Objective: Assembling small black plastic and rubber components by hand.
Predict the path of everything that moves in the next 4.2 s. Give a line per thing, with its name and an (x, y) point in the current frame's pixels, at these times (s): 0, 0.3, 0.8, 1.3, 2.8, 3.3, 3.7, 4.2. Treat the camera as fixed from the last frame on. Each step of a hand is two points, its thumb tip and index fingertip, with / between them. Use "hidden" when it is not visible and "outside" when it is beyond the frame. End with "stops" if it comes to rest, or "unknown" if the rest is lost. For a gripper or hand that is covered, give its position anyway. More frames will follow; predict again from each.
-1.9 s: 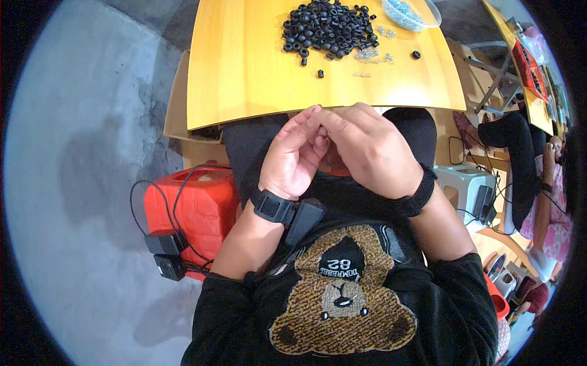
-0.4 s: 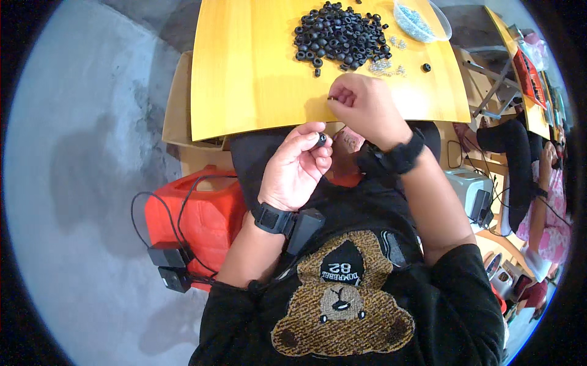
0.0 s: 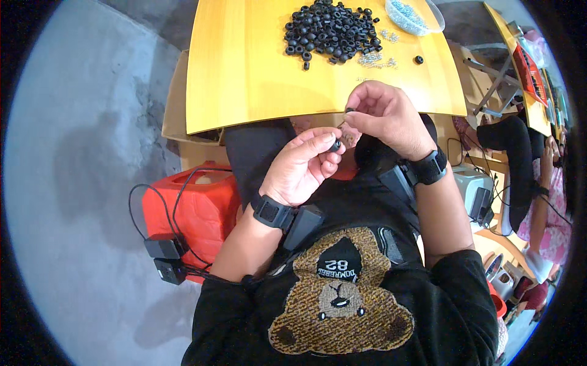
round black plastic shell: (335, 145) (342, 153) (345, 157) (347, 159) (346, 160) (346, 161) (345, 159) (343, 146)
small black cylindrical plug: (349, 111) (356, 139) (360, 142) (361, 153) (360, 149) (357, 150) (356, 149) (361, 145)
left hand: (322, 136)/(334, 132) (332, 141)/(345, 139) (337, 146)/(349, 148) (340, 147)/(347, 149) (341, 146)/(348, 148) (342, 148)/(347, 148) (341, 147)/(346, 146) (331, 142)/(340, 133)
right hand: (346, 120)/(349, 114) (357, 144)/(358, 138) (365, 145)/(361, 137) (365, 153)/(365, 148) (365, 151)/(363, 144) (362, 151)/(359, 144) (359, 149)/(356, 145) (364, 147)/(361, 142)

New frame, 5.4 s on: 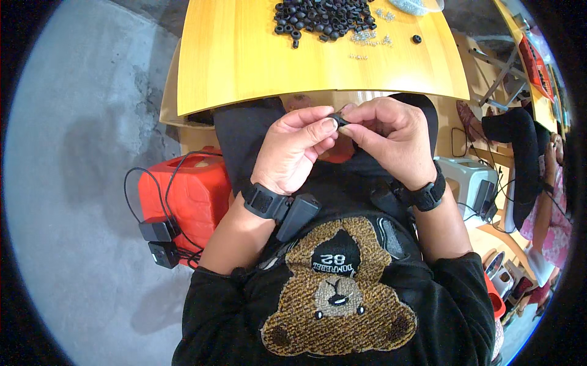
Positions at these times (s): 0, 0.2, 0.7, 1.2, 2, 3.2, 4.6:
round black plastic shell: (335, 119) (330, 115) (330, 107) (338, 124) (331, 143) (325, 136) (324, 135)
left hand: (321, 124)/(327, 109) (320, 121)/(323, 102) (323, 112)/(321, 92) (331, 122)/(316, 97) (326, 142)/(319, 117) (317, 120)/(324, 110) (314, 134)/(316, 114)
right hand: (348, 128)/(351, 120) (344, 126)/(346, 121) (344, 117)/(347, 110) (346, 147)/(325, 119) (327, 167)/(317, 143) (323, 159)/(317, 129) (329, 155)/(325, 131)

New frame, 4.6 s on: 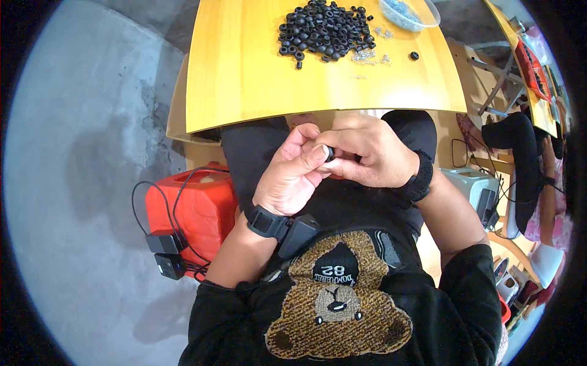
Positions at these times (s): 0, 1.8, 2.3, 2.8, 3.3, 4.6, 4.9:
round black plastic shell: (327, 153) (320, 155) (327, 166) (309, 135) (295, 122) (315, 146) (323, 163)
left hand: (318, 151)/(319, 132) (300, 135)/(315, 134) (323, 150)/(327, 143) (292, 127)/(308, 120) (288, 122)/(304, 111) (305, 159)/(323, 135) (310, 172)/(321, 149)
right hand: (332, 172)/(328, 149) (326, 166)/(322, 146) (328, 184)/(329, 165) (317, 150)/(313, 123) (308, 137)/(300, 113) (277, 175)/(268, 119) (284, 168)/(276, 126)

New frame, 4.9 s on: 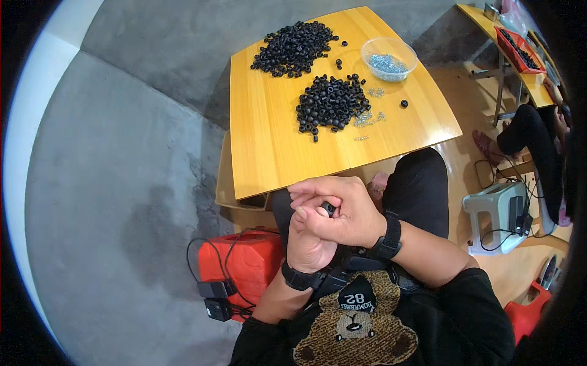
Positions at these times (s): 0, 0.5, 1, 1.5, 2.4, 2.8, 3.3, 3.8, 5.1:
round black plastic shell: (327, 209) (317, 194) (318, 193) (324, 189) (248, 204) (223, 195) hidden hidden hidden
round black plastic shell: (315, 132) (315, 132) (315, 132) (315, 132) (315, 132) (315, 132) (315, 132) (313, 132) (329, 188)
left hand: (318, 215)/(326, 200) (300, 196)/(320, 182) (302, 193)/(325, 180) (315, 195)/(330, 183) (239, 205)/(248, 201) (201, 207)/(217, 198) (259, 182)/(267, 174) (289, 181)/(296, 175) (322, 188)/(325, 182)
right hand: (303, 215)/(295, 189) (325, 215)/(310, 180) (326, 201)/(319, 185) (325, 199)/(319, 164) (334, 175)/(331, 167) (340, 192)/(339, 186) (345, 164)/(347, 162) (320, 133)/(322, 133) (349, 180)/(350, 174)

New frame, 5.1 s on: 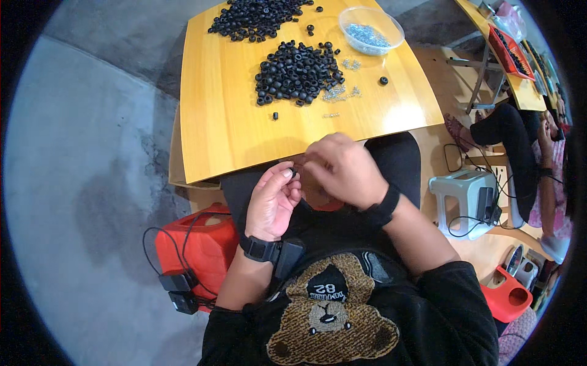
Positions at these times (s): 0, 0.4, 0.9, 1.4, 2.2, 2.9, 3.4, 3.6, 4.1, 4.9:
round black plastic shell: (293, 173) (281, 149) (282, 130) (280, 132) (280, 134) (285, 134) hidden hidden hidden (297, 172)
small tangled metal springs: hidden hidden hidden (356, 92) (358, 97) (362, 107) (353, 112) (339, 132) (329, 139) (328, 155)
left hand: (284, 173)/(288, 166) (274, 150)/(277, 141) (278, 130)/(280, 123) (273, 131)/(276, 123) (272, 133)/(278, 124) (277, 133)/(280, 124) (280, 132)/(288, 130) (303, 136)/(312, 141) (318, 140)/(322, 142) (324, 163)/(324, 154)
right hand: (316, 165)/(317, 157) (337, 117)/(339, 115) (347, 125)/(345, 123) (350, 127)/(350, 117) (362, 104)/(366, 104) (363, 112)/(367, 111) (359, 116)/(362, 115) (345, 139)/(350, 136) (338, 147)/(342, 139) (339, 162)/(341, 155)

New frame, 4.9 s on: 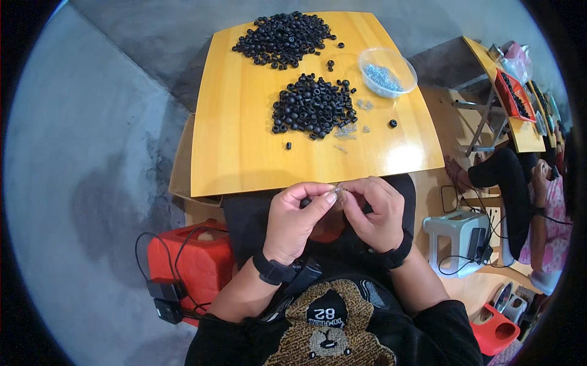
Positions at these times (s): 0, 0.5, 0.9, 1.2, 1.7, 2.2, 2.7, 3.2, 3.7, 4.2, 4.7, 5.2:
small tangled metal springs: (338, 189) (342, 189) (341, 185) (339, 185) (348, 186) (371, 148) (369, 138) hidden hidden hidden hidden hidden
left hand: (332, 196)/(333, 188) (332, 197)/(334, 191) (330, 189)/(332, 183) (330, 185)/(332, 180) (340, 193)/(341, 188) (304, 171)/(315, 163) (306, 170)/(311, 165) (308, 169)/(314, 161) stops
right hand: (345, 197)/(348, 191) (346, 195)/(351, 194) (346, 197)/(350, 191) (344, 194)/(346, 191) (358, 193)/(358, 190) (376, 152)/(379, 157) (375, 144)/(376, 143) (374, 136)/(375, 137) (375, 141)/(378, 142) (376, 135)/(375, 132) (371, 139)/(374, 140) (360, 136)/(362, 137)

